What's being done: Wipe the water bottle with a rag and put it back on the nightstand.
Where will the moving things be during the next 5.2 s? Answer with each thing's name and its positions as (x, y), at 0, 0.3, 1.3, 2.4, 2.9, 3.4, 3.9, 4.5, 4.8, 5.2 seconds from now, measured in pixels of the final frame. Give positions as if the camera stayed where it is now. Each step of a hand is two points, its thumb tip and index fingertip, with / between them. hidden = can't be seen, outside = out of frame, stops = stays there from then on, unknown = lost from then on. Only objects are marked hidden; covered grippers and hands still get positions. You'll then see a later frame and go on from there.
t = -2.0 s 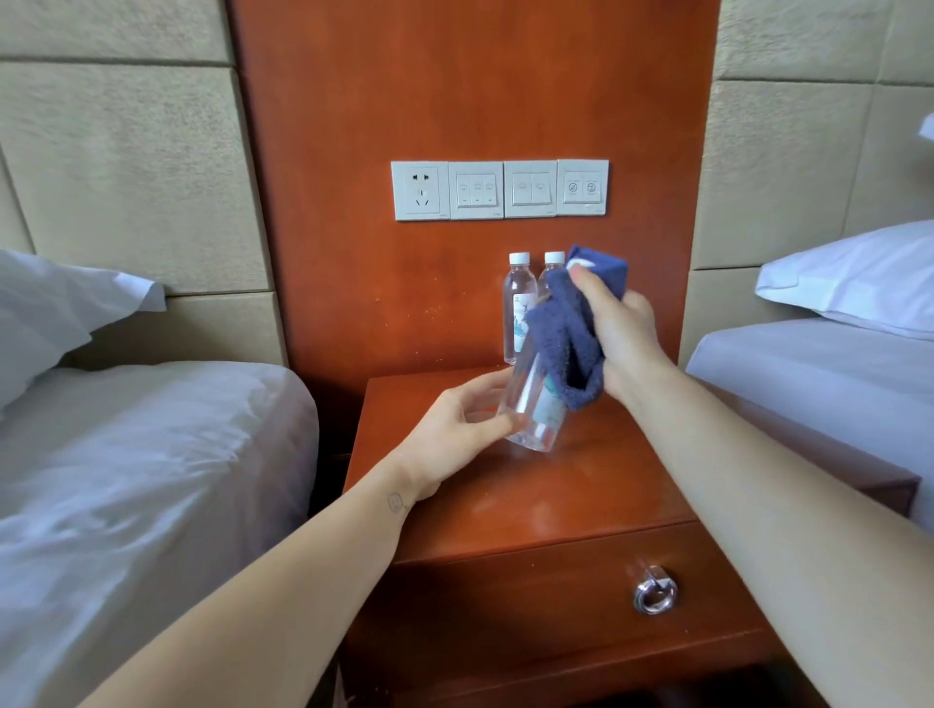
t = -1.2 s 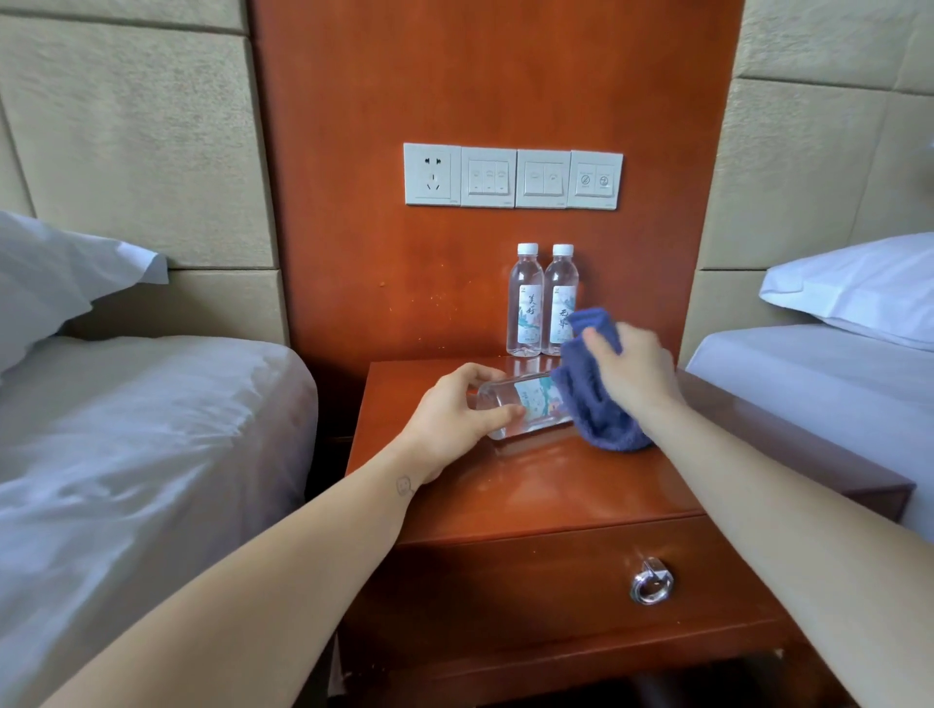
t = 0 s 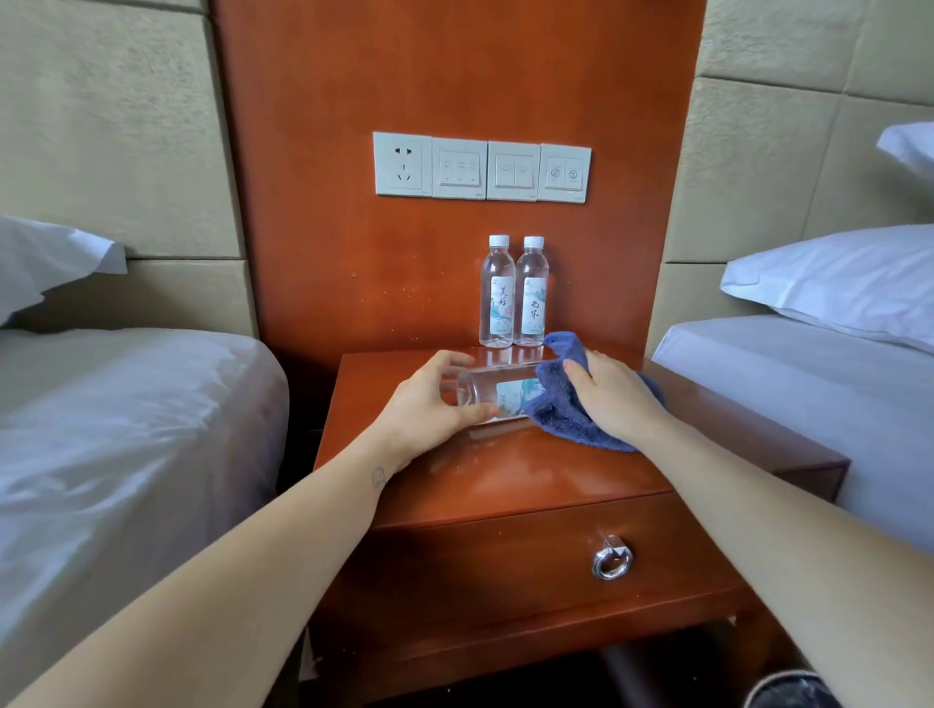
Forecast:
clear plastic water bottle: (528, 390) (522, 391) (530, 390) (543, 394) (489, 393) (544, 386) (546, 387) (521, 396) (549, 393) (542, 393)
blue rag: (576, 399) (565, 402) (582, 400) (589, 401) (555, 398) (550, 391) (552, 395) (581, 400) (598, 404) (590, 401)
left hand: (500, 410)/(475, 365) (504, 411)/(474, 392) (509, 407)/(488, 376) (508, 423)/(487, 386) (503, 416)/(484, 377) (501, 414)/(487, 382) stops
right hand: (572, 357)/(567, 366) (549, 356)/(526, 351) (566, 360)/(570, 384) (591, 355)/(584, 368) (513, 358)/(493, 359) (493, 364)/(485, 367) (506, 372)/(494, 355) (547, 355)/(528, 361) (596, 352)/(590, 372) (585, 356)/(581, 374)

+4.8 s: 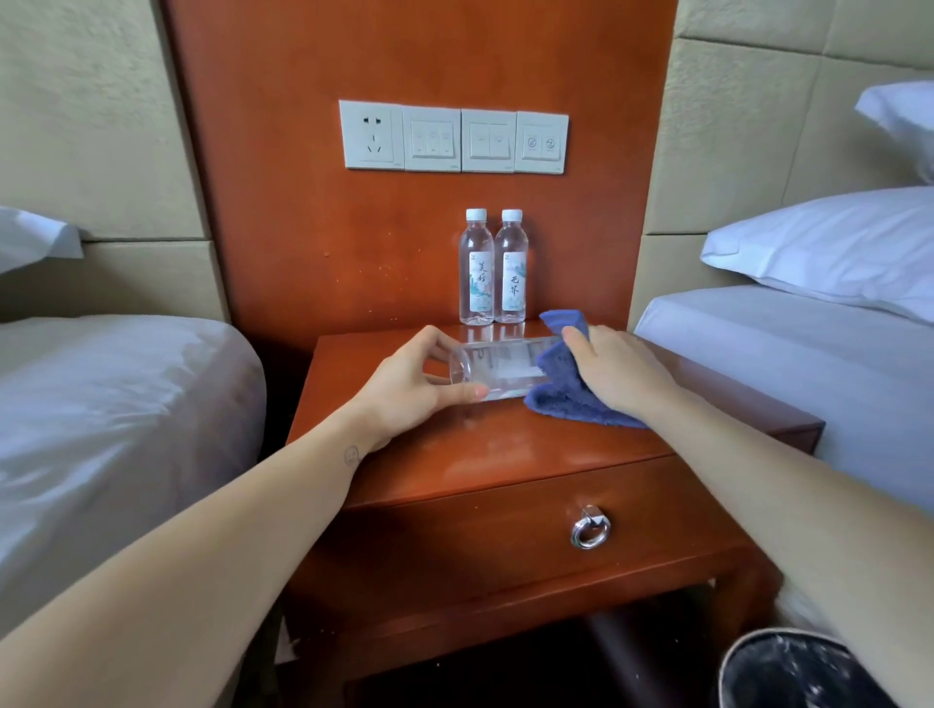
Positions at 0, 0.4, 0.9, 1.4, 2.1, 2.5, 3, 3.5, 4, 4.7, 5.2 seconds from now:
clear plastic water bottle: (525, 366) (518, 366) (521, 365) (481, 378) (518, 361) (473, 372) (519, 368) (522, 368) (526, 371) (473, 296) (492, 302)
blue rag: (576, 377) (569, 374) (577, 377) (549, 374) (578, 380) (546, 367) (574, 376) (535, 365) (608, 384) (532, 309) (564, 342)
left hand: (488, 393)/(462, 362) (484, 399)/(459, 363) (478, 400)/(463, 349) (489, 394)/(459, 366) (485, 357)/(448, 355) (479, 398)/(455, 361) (482, 403)/(461, 352) (484, 392)/(458, 365) (495, 396)/(464, 360) (479, 296)/(455, 249) (528, 324)/(468, 259)
right hand: (573, 324)/(569, 345) (563, 328)/(560, 347) (576, 331)/(570, 339) (506, 336)/(502, 355) (572, 330)/(570, 348) (501, 332)/(496, 345) (569, 325)/(564, 340) (469, 334)/(466, 351) (593, 339)/(599, 349) (474, 213)/(454, 207) (502, 288)/(500, 301)

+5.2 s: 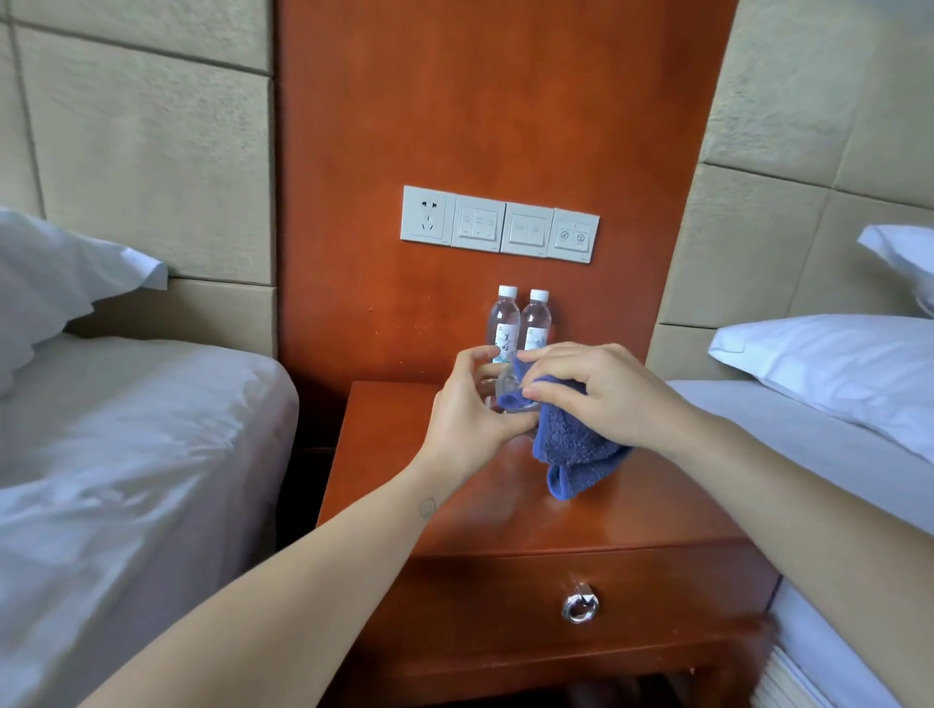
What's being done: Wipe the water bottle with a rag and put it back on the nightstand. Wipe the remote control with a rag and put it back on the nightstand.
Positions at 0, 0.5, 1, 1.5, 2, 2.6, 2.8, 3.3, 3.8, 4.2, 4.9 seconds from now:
clear plastic water bottle: (518, 394) (476, 393) (550, 325) (580, 345) (561, 342) stops
blue rag: (575, 431) (574, 489) (568, 479) stops
left hand: (547, 417)/(502, 352) (440, 373)/(423, 375) (520, 345)/(536, 354) (515, 382)/(486, 353) (516, 387)/(483, 353) (516, 377)/(478, 342) (520, 395)/(488, 350) (531, 461)/(492, 395) outside/(541, 645) outside outside
right hand: (529, 387)/(525, 395) (541, 431)/(536, 440) (535, 331)/(537, 334) (567, 361)/(587, 350) (551, 356)/(561, 340) (555, 385)/(562, 373) (554, 383)/(557, 367) (556, 419)/(559, 385) outside/(617, 665) outside outside

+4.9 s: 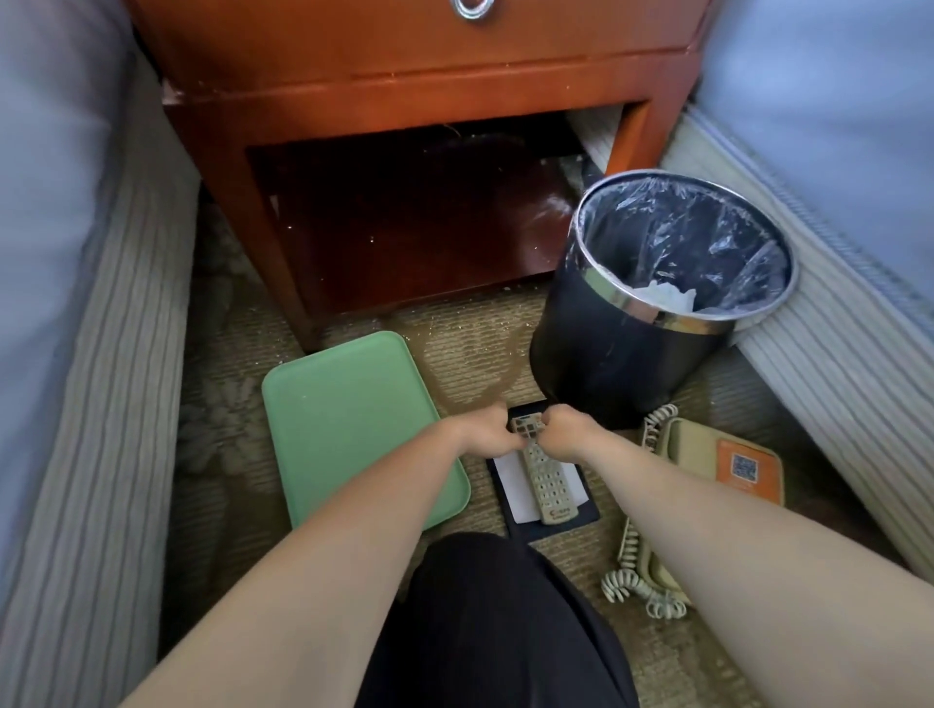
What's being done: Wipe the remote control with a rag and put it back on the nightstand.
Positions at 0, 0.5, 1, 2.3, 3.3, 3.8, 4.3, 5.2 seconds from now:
beige remote control: (544, 469) (546, 467) (521, 413) outside outside outside outside outside
left hand: (525, 441)/(502, 407) (529, 458)/(513, 431) (501, 401)/(506, 384) outside outside outside outside outside
right hand: (541, 436)/(544, 428) (535, 456)/(541, 455) (491, 412)/(508, 396) outside outside outside outside outside

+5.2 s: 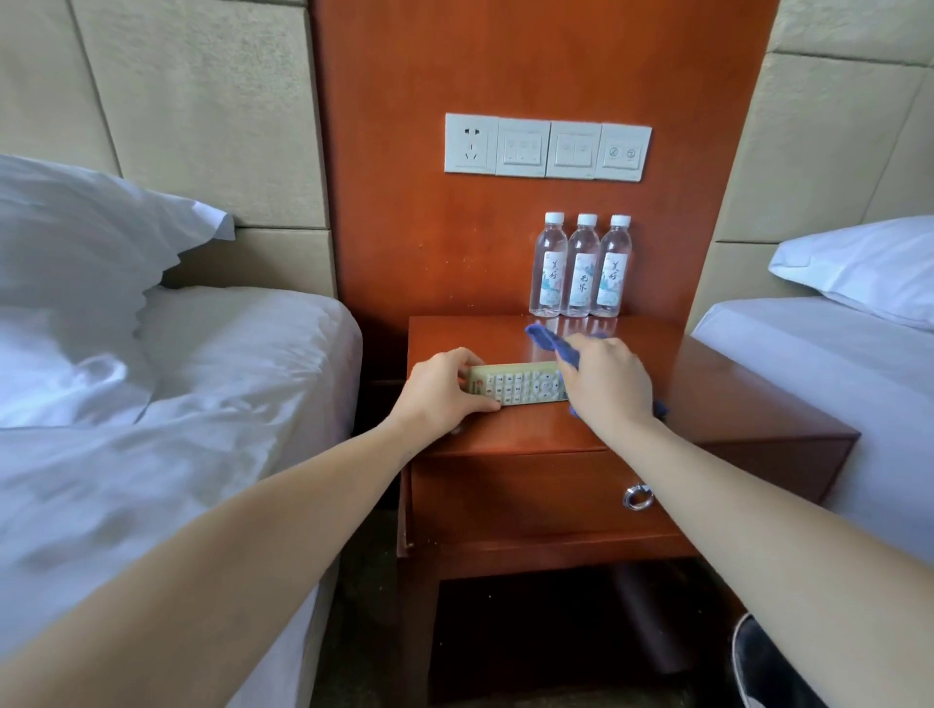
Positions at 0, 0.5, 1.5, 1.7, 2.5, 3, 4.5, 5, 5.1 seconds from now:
blue rag: (584, 371) (588, 364) (553, 379) (609, 380) (597, 384) (577, 378) (608, 383) (587, 381) (582, 380)
beige remote control: (520, 384) (520, 384) (491, 399) (527, 396) (520, 395) (514, 376) (515, 390) (498, 389) (496, 389)
left hand: (500, 404)/(487, 368) (501, 404)/(483, 382) (501, 418)/(483, 394) (512, 421)/(490, 390) (514, 416)/(489, 390) (505, 405)/(489, 370) (478, 412)/(500, 379) (504, 402)/(471, 358) (503, 401)/(468, 358)
right hand: (562, 354)/(565, 364) (545, 354)/(528, 372) (508, 382)/(505, 397) (567, 366)/(567, 388) (580, 409)/(557, 372) (561, 349)/(560, 347) (561, 363)/(567, 386) (526, 372)/(503, 370) (513, 378)/(485, 365)

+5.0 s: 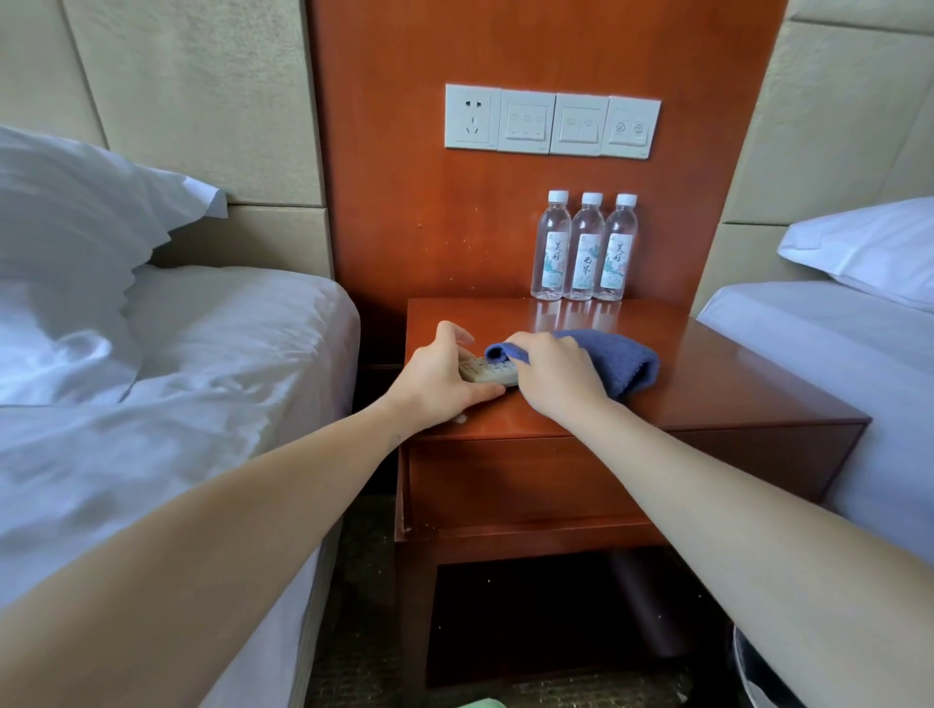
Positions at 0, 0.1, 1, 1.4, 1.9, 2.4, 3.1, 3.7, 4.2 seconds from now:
blue rag: (591, 363) (586, 362) (615, 399) (615, 399) (615, 399) (615, 399) (584, 426) (495, 413) (764, 390)
beige remote control: (499, 371) (497, 371) (575, 289) (568, 302) (572, 302) (574, 309) stops
left hand: (505, 384)/(471, 339) (504, 383)/(468, 339) (581, 313)/(553, 296) (583, 318)/(554, 304) (588, 324)/(561, 309) (483, 334)/(484, 326) (419, 346)/(421, 359) (399, 375)/(418, 353) (462, 378)/(457, 352)
right hand: (528, 354)/(505, 352) (515, 360)/(486, 347) (587, 294)/(579, 292) (575, 306)/(573, 308) (593, 305)/(580, 304) (609, 321)/(610, 303) (561, 391)/(558, 357) (461, 384)/(460, 346) (694, 351)/(723, 370)

